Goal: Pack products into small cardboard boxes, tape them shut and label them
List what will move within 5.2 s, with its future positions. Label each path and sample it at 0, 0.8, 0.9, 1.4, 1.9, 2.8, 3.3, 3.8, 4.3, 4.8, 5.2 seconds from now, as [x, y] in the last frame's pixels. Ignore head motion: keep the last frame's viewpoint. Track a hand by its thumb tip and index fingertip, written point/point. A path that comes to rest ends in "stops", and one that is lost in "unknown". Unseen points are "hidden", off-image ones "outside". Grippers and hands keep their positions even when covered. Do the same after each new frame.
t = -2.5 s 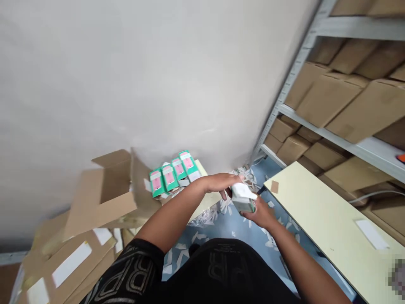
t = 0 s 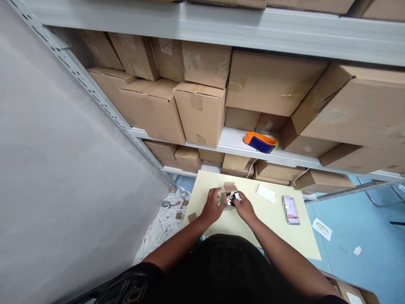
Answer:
small green and pink product box: [230, 198] [229, 201] [229, 200] [228, 200] [233, 201] [237, 185] stops
white bottle: [231, 198] [231, 201] [232, 200] [234, 196] [210, 199] [228, 211] [240, 197] [242, 193] [238, 198] [255, 201] [272, 220]
left hand: [222, 202]/[222, 189] [232, 210]/[229, 201] [232, 209]/[228, 199] [232, 199]/[229, 192] [200, 198]/[198, 191] [224, 201]/[222, 186] [243, 195]/[240, 186] [246, 193]/[240, 183] [247, 202]/[237, 183] [250, 209]/[250, 196] [238, 169]/[234, 174]
right hand: [236, 199]/[234, 194] [231, 212]/[230, 197] [230, 210]/[231, 196] [230, 209]/[232, 196] [240, 209]/[249, 193] [239, 228]/[233, 216] [248, 218]/[242, 207] [244, 216]/[248, 199] [246, 209]/[244, 198] [257, 198]/[260, 191] [275, 214]/[278, 209]

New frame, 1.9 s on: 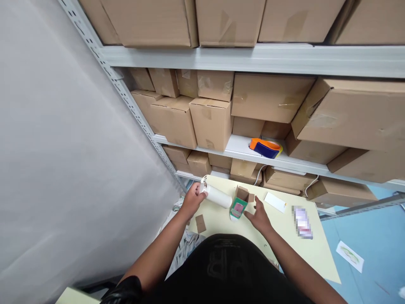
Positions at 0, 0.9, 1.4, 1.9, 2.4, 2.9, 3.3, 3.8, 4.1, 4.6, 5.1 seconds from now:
small green and pink product box: [239, 205] [243, 189] [243, 189] [243, 189] [243, 189] [243, 189] [243, 189] [245, 190] [247, 193] [244, 196] [248, 197]
white bottle: [215, 195] [230, 206] [242, 194] [244, 191] [241, 196] [258, 202] [277, 224] [285, 222] [272, 201] [254, 189] [248, 197]
left hand: [206, 193]/[205, 187] [226, 195]/[226, 184] [244, 191]/[242, 184] [247, 189]/[243, 182] [248, 200]/[240, 183] [253, 209]/[254, 197] [244, 174]/[240, 178] [244, 173]/[243, 177] [242, 188]/[241, 191] [240, 194]/[238, 198] [241, 197]/[240, 201]
right hand: [245, 211]/[255, 196] [239, 222]/[235, 213] [248, 213]/[244, 205] [245, 212]/[251, 199] [247, 207]/[247, 198] [260, 199]/[264, 193] [280, 219]/[284, 214] [289, 217]/[292, 213] [283, 196]/[284, 191] [256, 190]/[263, 181] [248, 204]/[254, 188]

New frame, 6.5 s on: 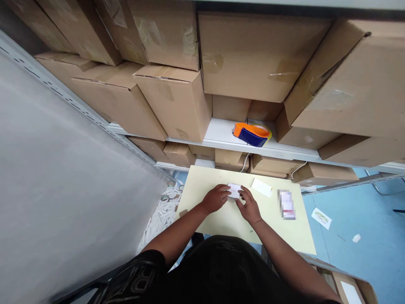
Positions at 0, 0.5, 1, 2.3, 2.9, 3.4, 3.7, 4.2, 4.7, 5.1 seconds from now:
small green and pink product box: [234, 193] [234, 193] [211, 180] [203, 175] stops
orange and blue tape dispenser: [252, 134] [252, 134] [252, 134] hidden [249, 209] [248, 209] [260, 207] stops
left hand: [228, 197]/[231, 195] [229, 202]/[226, 187] [207, 190]/[208, 180] [177, 208]/[180, 205] [185, 220]/[188, 216] [200, 247]/[202, 240] [183, 284]/[184, 273] outside outside outside
right hand: [238, 199]/[237, 192] [237, 205]/[240, 193] [213, 193]/[214, 181] unknown

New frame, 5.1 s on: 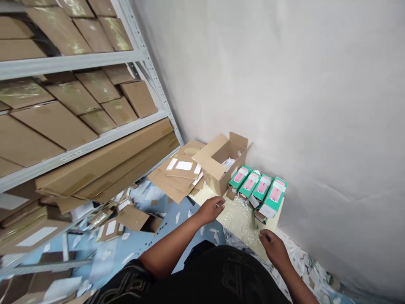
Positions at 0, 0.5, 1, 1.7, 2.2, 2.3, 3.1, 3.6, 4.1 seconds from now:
brown cardboard shipping box with white labels: [185, 162] [185, 162] [185, 162] [180, 153] [137, 138] [143, 137] [191, 196] outside outside
left hand: [223, 207]/[225, 204] [183, 177]/[185, 169] [172, 181]/[181, 169] [166, 165]/[171, 162] [122, 156]/[127, 156] [117, 156]/[124, 155] [153, 180]/[168, 173] [230, 263]/[250, 248] outside
right hand: [260, 235]/[259, 235] [238, 217]/[238, 220] [205, 205]/[209, 209] [197, 193]/[199, 197] [194, 189]/[196, 192] [193, 182]/[195, 183] [211, 222]/[224, 216] outside unknown

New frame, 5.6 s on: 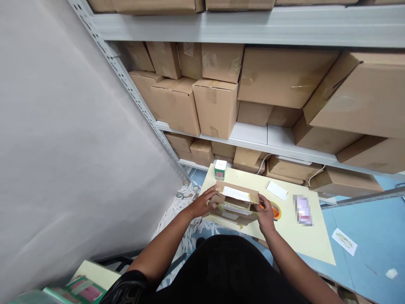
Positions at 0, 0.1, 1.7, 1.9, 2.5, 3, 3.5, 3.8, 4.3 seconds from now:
orange and blue tape dispenser: [273, 211] [273, 211] [276, 210] [246, 203] [232, 200] [239, 202] [234, 200] stops
left hand: [217, 205]/[220, 193] [218, 204]/[219, 193] [226, 193]/[227, 196] [224, 190]/[226, 197] [219, 190]/[223, 195] [210, 189]/[213, 193] unknown
right hand: [256, 203]/[258, 194] [257, 203]/[257, 196] [277, 208]/[278, 216] [247, 199]/[254, 209] [230, 195]/[239, 203] [237, 196]/[245, 204] [231, 195]/[241, 201] [230, 195]/[240, 200] [230, 193]/[239, 198]

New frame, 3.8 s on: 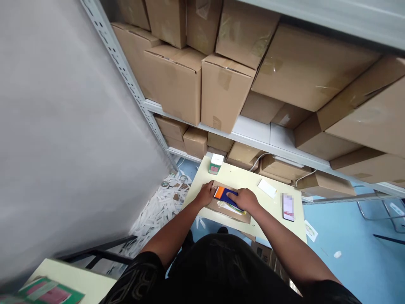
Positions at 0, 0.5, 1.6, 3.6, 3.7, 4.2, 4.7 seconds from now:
orange and blue tape dispenser: [228, 198] [228, 196] [264, 220] [267, 206] stops
brown cardboard shipping box with white labels: [228, 203] [228, 202] [230, 201] [237, 204] [237, 203] stops
left hand: [214, 186]/[216, 182] [215, 185]/[214, 180] [216, 185]/[215, 179] [216, 203]/[217, 205] [214, 197]/[215, 196] [217, 208]/[210, 189] [222, 211]/[219, 193]
right hand: [227, 193]/[235, 198] [227, 191]/[235, 196] [257, 208]/[264, 214] [255, 214]/[253, 212] [253, 215]/[252, 212] [255, 214]/[261, 205] [252, 206]/[258, 189]

